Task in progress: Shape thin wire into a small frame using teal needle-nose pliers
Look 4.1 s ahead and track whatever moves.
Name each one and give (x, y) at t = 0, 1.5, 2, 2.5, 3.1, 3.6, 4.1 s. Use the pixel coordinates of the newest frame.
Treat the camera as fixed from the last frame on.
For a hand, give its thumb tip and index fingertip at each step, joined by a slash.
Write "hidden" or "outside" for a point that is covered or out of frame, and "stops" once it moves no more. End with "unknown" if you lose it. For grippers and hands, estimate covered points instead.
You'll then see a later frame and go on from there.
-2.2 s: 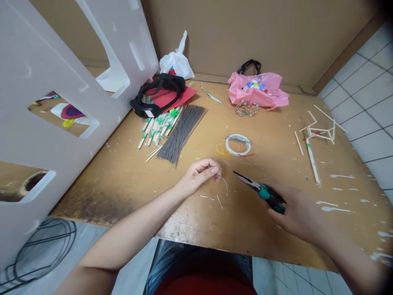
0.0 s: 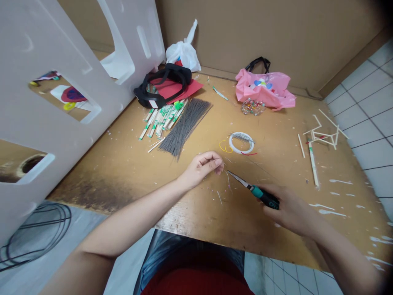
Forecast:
teal needle-nose pliers: (255, 191) (240, 170) (240, 170) (239, 170) (238, 171) hidden hidden
thin bent silver wire: (227, 172) (216, 156) stops
left hand: (222, 160)/(220, 167) (212, 145)/(211, 151) stops
right hand: (266, 204)/(249, 192) (247, 180)/(242, 180) (248, 181)/(240, 179) (246, 181)/(243, 182) (245, 183)/(244, 183) unknown

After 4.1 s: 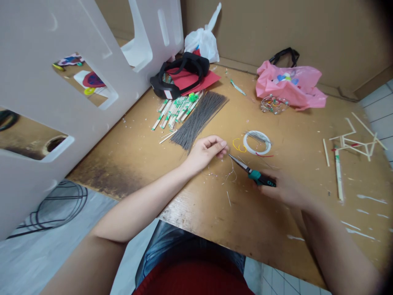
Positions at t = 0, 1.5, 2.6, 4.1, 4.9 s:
teal needle-nose pliers: hidden (255, 168) (261, 163) (264, 160) (272, 157)
thin bent silver wire: (229, 155) (235, 158) (236, 150) (240, 164) (243, 161)
left hand: (229, 142)/(226, 149) (230, 150)/(227, 157) (232, 146)/(231, 148) (238, 163)/(233, 170) (242, 158)/(238, 170)

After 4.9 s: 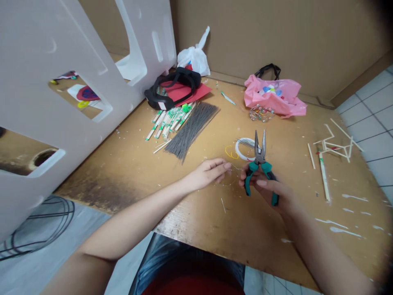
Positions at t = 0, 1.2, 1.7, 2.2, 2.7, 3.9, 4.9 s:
teal needle-nose pliers: (260, 162) (251, 178) (249, 176) (250, 174) (252, 175) (253, 176) (249, 188)
thin bent silver wire: (233, 167) (227, 159) (226, 159) (225, 158) (226, 160) (225, 161) (219, 152)
left hand: (233, 164)/(230, 176) (223, 155)/(225, 167) (222, 154)/(224, 166) (220, 151)/(224, 164) (225, 155)/(225, 166) (228, 161)/(225, 167) (215, 148)/(216, 151)
right hand: (258, 180)/(246, 169) (254, 190)/(253, 174) (253, 185)/(255, 171) (252, 178)/(257, 165) (256, 181)/(257, 167) (260, 182)/(260, 169) (252, 195)/(249, 181)

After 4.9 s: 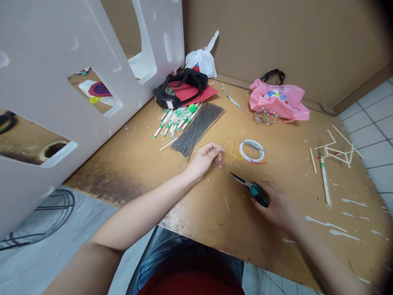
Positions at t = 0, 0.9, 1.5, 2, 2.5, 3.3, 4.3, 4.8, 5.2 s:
teal needle-nose pliers: (253, 188) (247, 175) stops
thin bent silver wire: (226, 152) (245, 179) (242, 181) (244, 183) (243, 179) (245, 184) (242, 182) stops
left hand: (222, 147)/(223, 151) (243, 176)/(242, 181) (243, 173)/(238, 175) (244, 183)/(244, 184) (242, 175)/(238, 176) (247, 181)/(245, 181) (244, 178)/(241, 183) (242, 183)/(240, 181) (242, 181)/(241, 181)
right hand: (255, 195)/(253, 182) (252, 183)/(247, 176) (245, 184)/(242, 183) (244, 186)/(240, 186) (248, 185)/(244, 183) (244, 187)/(239, 191) (243, 185)/(241, 188) (246, 183)/(245, 185) (245, 185)/(243, 186)

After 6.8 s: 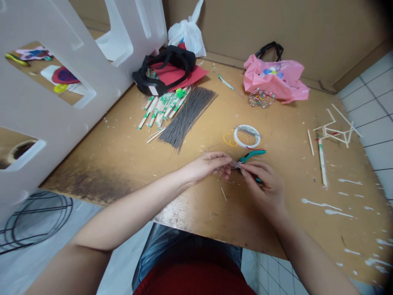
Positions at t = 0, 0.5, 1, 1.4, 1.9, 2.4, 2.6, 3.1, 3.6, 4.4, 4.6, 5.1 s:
teal needle-nose pliers: (242, 163) (242, 163) (242, 163) (242, 163) (245, 168) (262, 161) (257, 158) (253, 157) (253, 157) (253, 160) stops
thin bent silver wire: (235, 164) (236, 163) (235, 163) (233, 162) (231, 153) (222, 143) stops
left hand: (235, 159)/(234, 166) (235, 159)/(233, 167) (236, 160)/(233, 167) (235, 157)/(232, 162) (230, 150)/(228, 156) (218, 141)/(219, 147) (219, 143)/(220, 148) stops
right hand: (245, 172)/(237, 166) (246, 171)/(237, 166) (243, 174)/(238, 163) (254, 176)/(252, 153) (257, 176)/(254, 163) (276, 176)/(275, 160) (266, 170)/(267, 155) (263, 167)/(265, 154) (260, 166)/(267, 156) (262, 168)/(267, 157) (261, 170)/(265, 157) (259, 171)/(265, 162)

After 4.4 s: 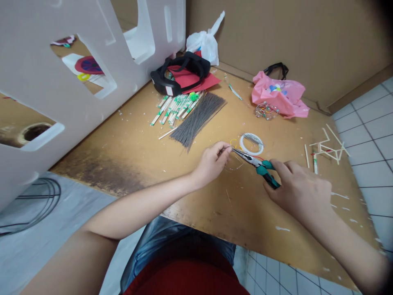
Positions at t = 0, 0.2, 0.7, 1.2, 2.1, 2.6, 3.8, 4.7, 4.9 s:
thin bent silver wire: (233, 149) (233, 149) (232, 149) (231, 146) (243, 168) (246, 169) (243, 173) (239, 180) (239, 181)
left hand: (232, 149)/(231, 153) (231, 148)/(231, 152) (230, 149)/(229, 154) (227, 143)/(227, 148) (246, 162)/(239, 165) (247, 168)/(239, 170) (243, 170)/(239, 173) (240, 157)/(233, 159) (241, 157)/(233, 159)
right hand: (267, 174)/(272, 165) (265, 175)/(270, 164) (263, 177)/(270, 169) (268, 183)/(270, 168) (249, 169)/(244, 172) (250, 170)/(248, 178) (245, 176)/(237, 177) (252, 172)/(247, 178) (250, 173)/(247, 178)

